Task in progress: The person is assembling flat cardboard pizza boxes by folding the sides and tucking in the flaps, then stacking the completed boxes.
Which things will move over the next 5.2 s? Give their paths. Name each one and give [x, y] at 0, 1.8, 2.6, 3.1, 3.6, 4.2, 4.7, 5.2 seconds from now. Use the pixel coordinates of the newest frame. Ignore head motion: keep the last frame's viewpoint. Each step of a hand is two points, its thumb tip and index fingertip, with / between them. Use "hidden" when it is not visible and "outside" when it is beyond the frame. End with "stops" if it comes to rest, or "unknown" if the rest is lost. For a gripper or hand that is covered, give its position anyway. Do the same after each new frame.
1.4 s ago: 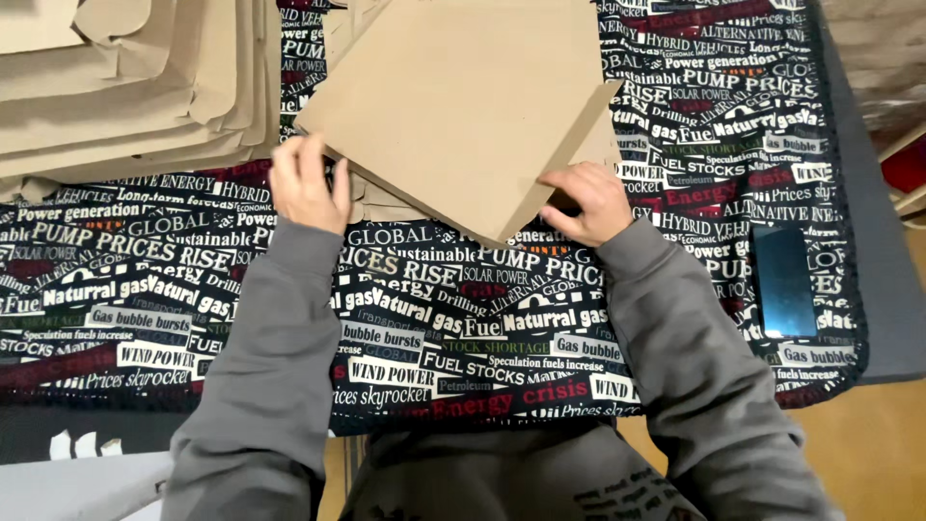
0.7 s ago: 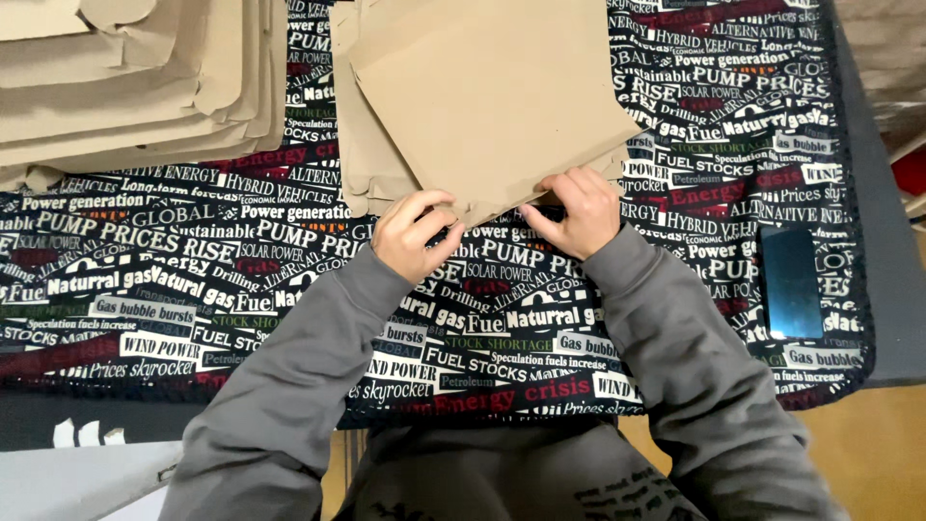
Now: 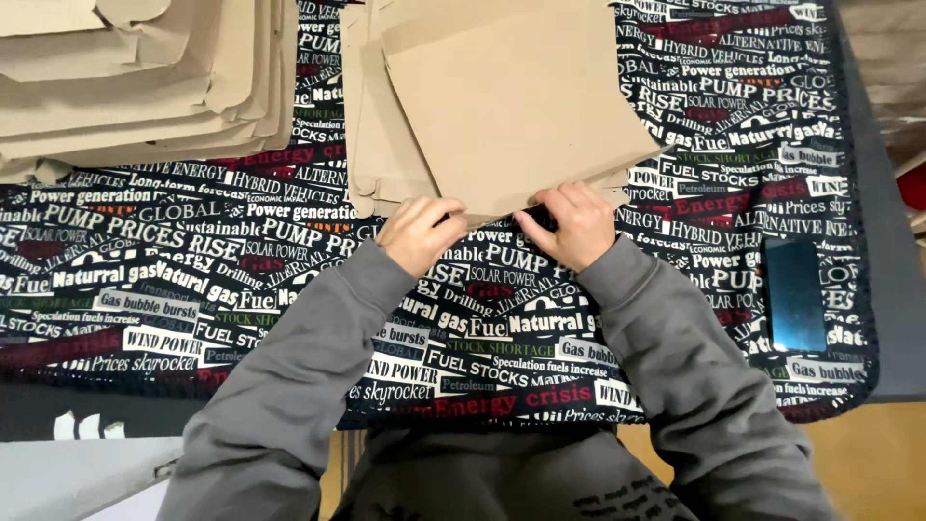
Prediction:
brown cardboard pizza box: hidden [488, 114] [510, 120] [508, 97] [518, 73] [517, 63] [494, 73] [495, 74]
right hand: [518, 211]/[535, 201] [593, 178]/[586, 164] [622, 146]/[639, 127] [608, 138]/[635, 109] [630, 116]/[664, 71] [635, 118]/[674, 77] [625, 127]/[657, 87] [634, 124]/[657, 112]

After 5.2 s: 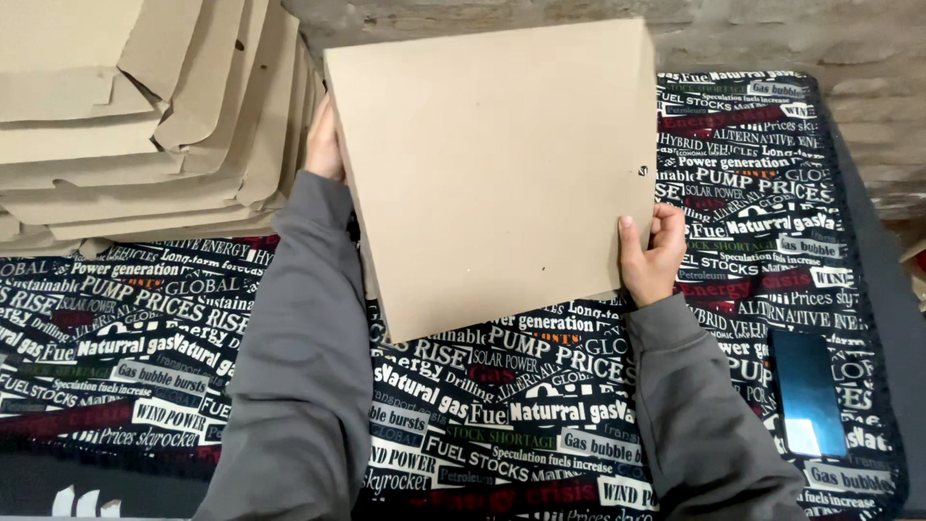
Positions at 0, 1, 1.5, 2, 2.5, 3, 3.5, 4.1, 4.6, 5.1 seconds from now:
brown cardboard pizza box: [492, 174] [462, 213] [427, 278] [427, 344] [408, 334] [492, 243] [510, 231] [522, 211] [515, 229] [514, 227]
left hand: [304, 84]/[355, 64] [346, 137]/[329, 92] [279, 202]/[294, 174] [286, 258]/[310, 242] [264, 260]/[291, 231] [367, 320]/[341, 234] [427, 328]/[390, 268] [428, 322]/[384, 288] [424, 343]/[385, 303] [424, 318]/[381, 280]
right hand: [626, 217]/[647, 207] [600, 237]/[615, 194] [567, 268]/[558, 238] [564, 263]/[552, 243] [516, 285]/[523, 244] [584, 226]/[584, 224] [610, 233]/[605, 224] [638, 212]/[610, 210] [630, 223]/[613, 204] [622, 223]/[612, 221]

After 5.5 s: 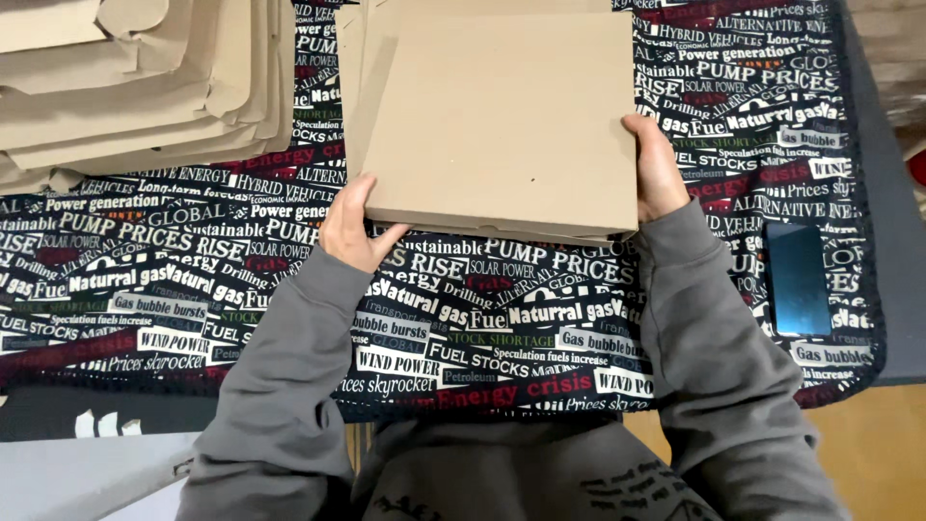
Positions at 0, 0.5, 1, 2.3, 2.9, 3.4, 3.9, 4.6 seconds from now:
brown cardboard pizza box: [506, 119] [505, 124] [505, 125] [486, 130] [449, 213] [454, 247] [457, 229] [421, 106]
left hand: [411, 219]/[372, 177] [405, 218]/[379, 192] [417, 226]/[392, 176] [381, 207]/[387, 205] [254, 195]/[283, 140] [279, 185]/[281, 144] [308, 177]/[294, 160] [275, 183]/[268, 175]
right hand: [619, 117]/[609, 116] [618, 118]/[605, 111] [610, 131]/[624, 103] [593, 131]/[609, 96] [550, 164]/[549, 150] [533, 179]/[532, 161] [575, 134]/[550, 129] [563, 132]/[578, 114]

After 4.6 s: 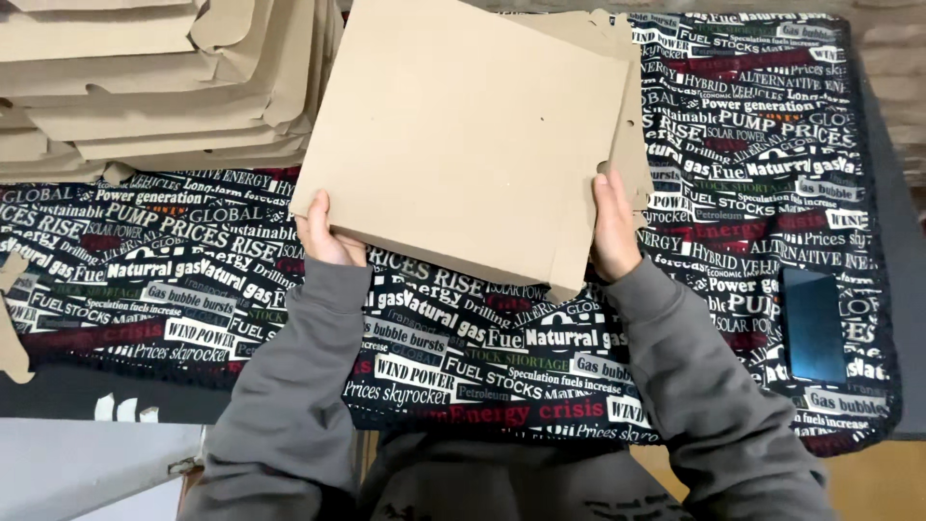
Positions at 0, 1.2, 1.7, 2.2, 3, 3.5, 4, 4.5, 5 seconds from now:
brown cardboard pizza box: [463, 130] [482, 118] [490, 122] [522, 140] [473, 130] [469, 142] [470, 143] [471, 131] [505, 67]
left hand: [319, 190]/[312, 182] [333, 199]/[337, 188] [394, 226]/[380, 194] [406, 209]/[394, 183] [362, 190]/[347, 164] [373, 244]/[347, 161] [373, 247]/[349, 164] [391, 228]/[330, 151] [396, 228]/[330, 97]
right hand: [596, 165]/[609, 148] [626, 164]/[659, 126] [644, 152]/[628, 152] [645, 153]/[646, 140] [606, 187]/[597, 140] [586, 229]/[585, 158] [593, 228]/[586, 161] [597, 209]/[604, 145] [659, 229]/[691, 153]

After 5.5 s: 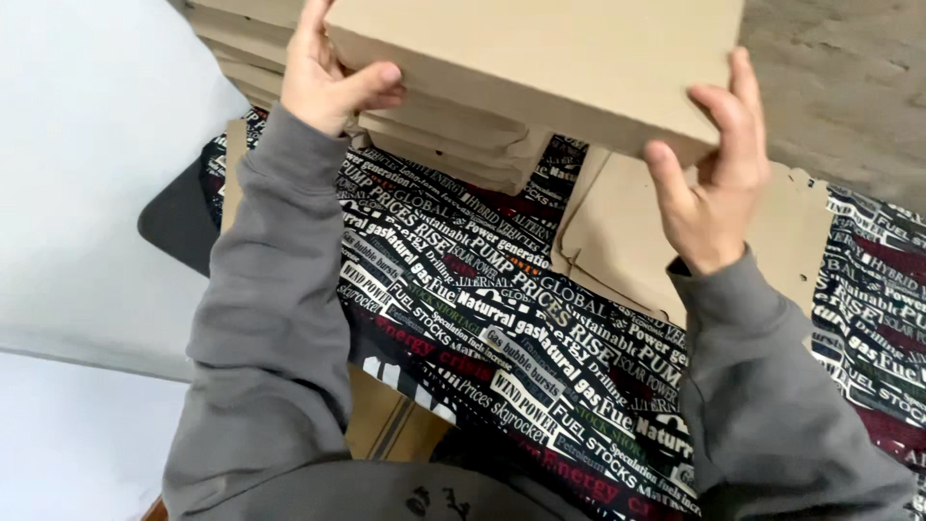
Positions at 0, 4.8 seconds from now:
left hand: [401, 66]/outside outside
right hand: [651, 141]/[692, 93] [664, 322]/[674, 302]

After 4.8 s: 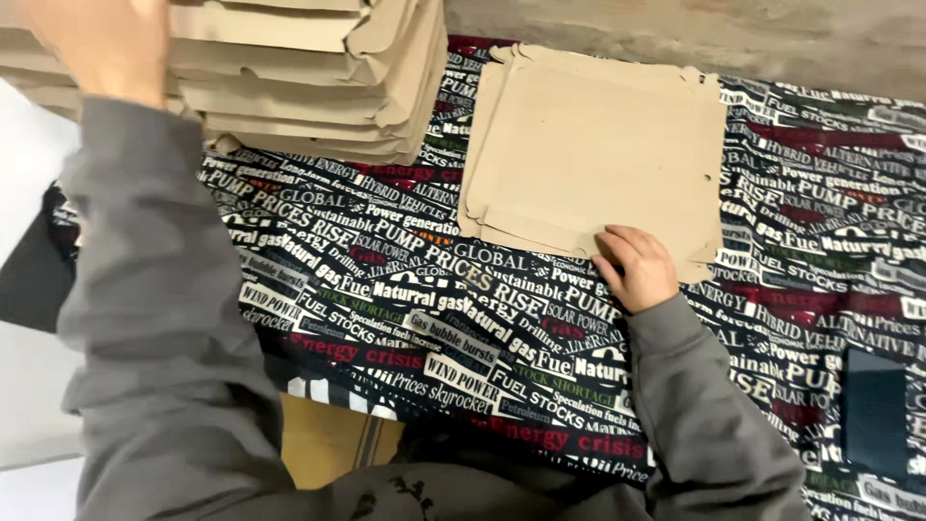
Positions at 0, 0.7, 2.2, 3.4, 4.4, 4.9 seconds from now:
flat cardboard pizza box blank: [600, 156] [607, 151] [609, 147] [591, 207] [560, 271] [558, 271]
left hand: outside [474, 221]/[484, 212] [502, 217]/[501, 210] [430, 172]/[435, 142] [433, 172]/[431, 163] [439, 183]/[439, 166]
right hand: [593, 256]/[598, 235] [628, 236]/[618, 220] [616, 246]/[602, 234] [700, 243]/[730, 201] [672, 260]/[677, 212] [668, 259]/[672, 211]

